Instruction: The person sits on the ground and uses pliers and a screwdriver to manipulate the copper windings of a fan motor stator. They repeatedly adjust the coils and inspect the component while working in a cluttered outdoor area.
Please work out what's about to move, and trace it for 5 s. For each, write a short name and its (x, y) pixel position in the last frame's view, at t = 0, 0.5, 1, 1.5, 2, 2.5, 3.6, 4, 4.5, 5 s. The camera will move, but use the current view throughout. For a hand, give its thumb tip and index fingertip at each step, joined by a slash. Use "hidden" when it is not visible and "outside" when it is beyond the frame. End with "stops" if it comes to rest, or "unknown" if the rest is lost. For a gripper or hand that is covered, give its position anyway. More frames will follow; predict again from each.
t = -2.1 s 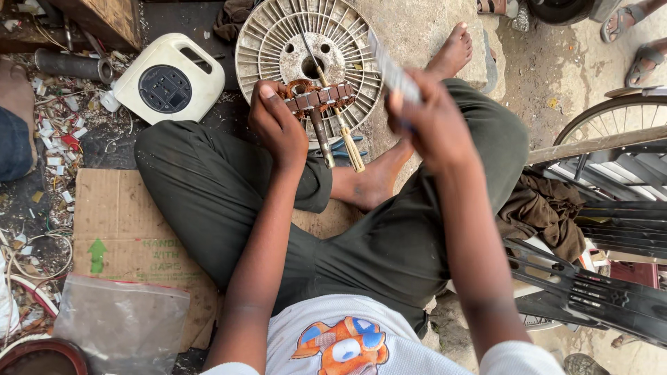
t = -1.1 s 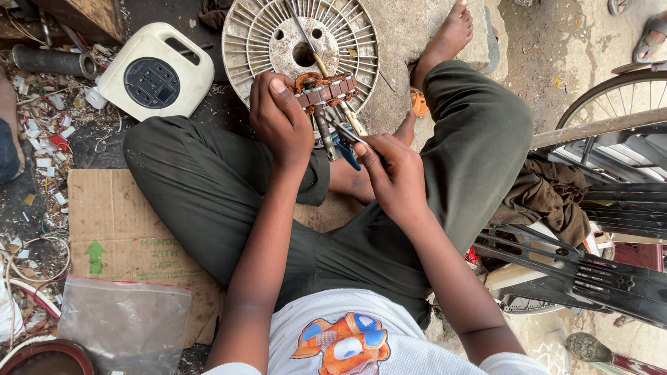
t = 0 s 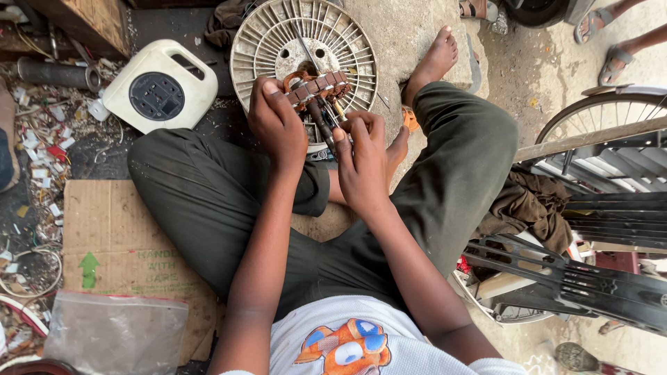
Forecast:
copper-wound fan motor stator: (315, 89) (316, 83) (315, 86) (320, 88) (312, 90) (319, 112) stops
wire cutter with one blue and one bare metal handle: (336, 118) (332, 107) (335, 114) (343, 113) (353, 166) (309, 235) (320, 182) (323, 169) (324, 159) (322, 151)
left hand: (268, 82)/(282, 93) (273, 82)/(283, 92) (275, 83)/(283, 91) (282, 84)/(289, 93) (265, 83)/(277, 94) (271, 98)/(285, 105) stops
right hand: (337, 131)/(343, 124) (326, 116)/(332, 110) (324, 115)/(349, 125) (325, 109)/(346, 131) (338, 160)/(339, 166) (306, 255)/(302, 255) (317, 204)/(322, 203) (316, 184)/(326, 185) (315, 175)/(313, 170) (328, 160)/(321, 180)

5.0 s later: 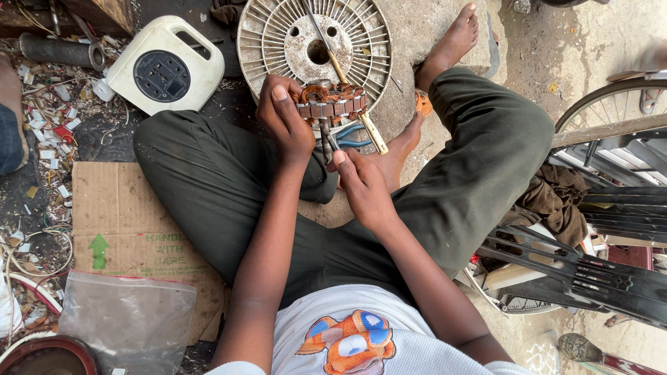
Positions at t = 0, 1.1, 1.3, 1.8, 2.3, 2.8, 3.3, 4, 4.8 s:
copper-wound fan motor stator: (328, 105) (330, 107) (331, 105) (325, 95) (327, 92) (332, 92) (332, 97) (315, 86) (313, 78)
wire cutter with one blue and one bare metal handle: (333, 144) (342, 157) (339, 156) (337, 152) (332, 151) (340, 147) (341, 150) (372, 54) (359, 62)
left hand: (276, 87)/(294, 96) (278, 88)/(296, 96) (279, 88)/(296, 95) (273, 77)/(290, 89) (277, 77)/(291, 89) (283, 81)/(295, 89) (283, 82)/(295, 91) (259, 74)/(275, 89) (257, 73)/(274, 83)
right hand: (340, 153)/(332, 173) (344, 157)/(344, 158) (347, 152)/(340, 158) (345, 140)/(339, 150) (339, 138)/(335, 156) (335, 140)/(336, 162) (330, 145)/(340, 169) (370, 58)/(374, 61) (364, 112)/(381, 110)

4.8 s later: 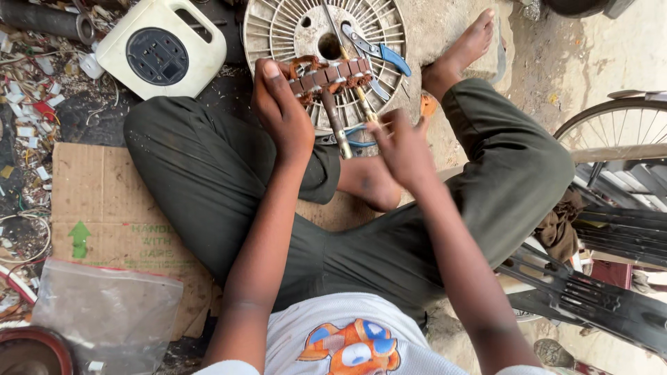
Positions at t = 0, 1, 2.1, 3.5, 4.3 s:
copper-wound fan motor stator: (326, 78) (307, 14) (315, 42) (314, 43) (316, 33)
long screwdriver with pale yellow handle: (360, 92) (431, 128) (435, 164) (413, 138) (403, 118)
left hand: (268, 69)/(284, 81) (271, 9)/(272, 13) (315, 11)/outside (327, 22)/outside (322, 25)/outside
right hand: (374, 115)/(391, 114) (416, 180)/(421, 163) (419, 208)/(418, 192) (389, 201)/(397, 170) (403, 135)/(395, 144)

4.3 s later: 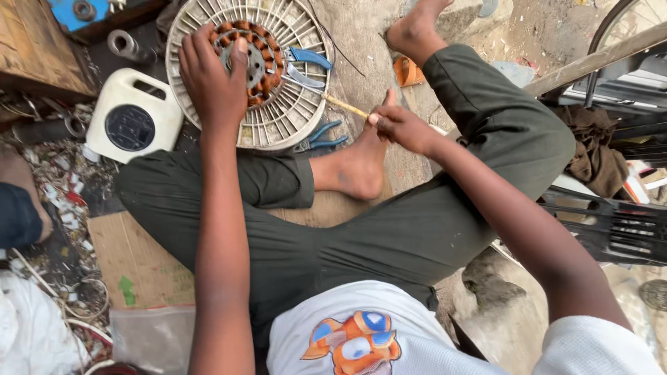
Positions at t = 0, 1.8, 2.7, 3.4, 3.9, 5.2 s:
copper-wound fan motor stator: (242, 64) (241, 65) (253, 63) (235, 75) (232, 69) (237, 63)
long screwdriver with pale yellow handle: (349, 108) hidden (246, 59) (217, 58) (206, 78) (206, 58)
left hand: (243, 55)/(214, 38) (240, 51)/(219, 23) (280, 90)/(263, 82) (257, 105)/(250, 107) (250, 101)/(248, 102) (251, 102)/(242, 106)
right hand: (369, 121)/(369, 131) (361, 52)/(378, 36) (290, 77)/(277, 55) (272, 92)/(257, 62) (268, 82)/(256, 60) (262, 98)/(254, 70)

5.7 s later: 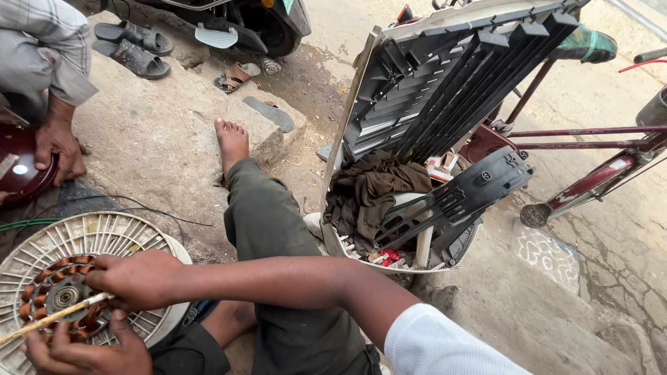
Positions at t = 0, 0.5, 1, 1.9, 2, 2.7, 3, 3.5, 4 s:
copper-wound fan motor stator: (67, 299) (78, 292) (94, 295) (79, 306) (80, 307) (78, 307) (90, 298) (90, 284) (94, 282)
long screwdriver with pale yellow handle: (44, 322) (52, 312) (78, 305) (221, 308) (221, 308) (234, 318) (233, 318) (224, 314) (223, 313)
left hand: (114, 313)/(67, 329) (119, 321)/(32, 327) (143, 315)/(52, 311) (129, 319)/(35, 341) (130, 318)/(37, 341) (51, 360)/(26, 342) (46, 297)/(36, 289) (65, 266)/(33, 276) (65, 269)/(48, 271)
right hand: (112, 309)/(89, 286) (116, 314)/(94, 293) (134, 309)/(125, 292) (266, 310)/(256, 302) (265, 309)/(256, 301) (264, 316)/(258, 317) (265, 314)/(255, 317) (254, 312)/(254, 322) (242, 312)/(246, 323)

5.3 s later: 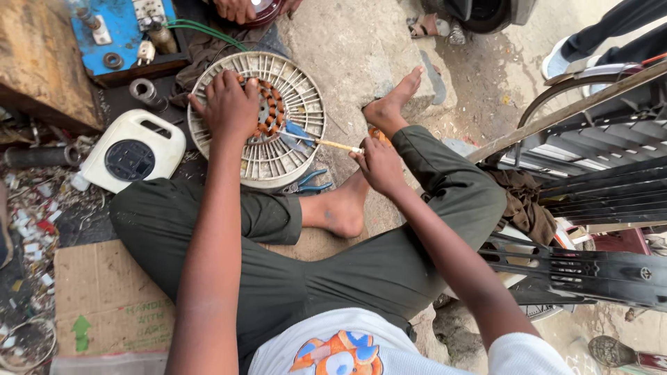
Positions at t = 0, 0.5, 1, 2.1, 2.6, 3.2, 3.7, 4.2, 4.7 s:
copper-wound fan motor stator: (253, 108) (256, 104) (265, 108) (259, 117) (257, 133) (255, 150) (228, 101) (226, 93) (224, 85)
long screwdriver with pale yellow handle: (333, 145) (333, 139) (332, 150) (314, 156) (323, 129) (320, 190) (299, 146) (275, 93) (247, 31)
left hand: (247, 81)/(231, 75) (246, 77)/(231, 72) (263, 80)/(238, 81) (246, 86)/(225, 75) unknown
right hand: (350, 154)/(366, 149) (346, 151)/(359, 146) (353, 169)/(353, 164) (353, 184)/(342, 158) (381, 153)/(382, 143) (330, 186)/(314, 201) (316, 65)/(297, 104) unknown

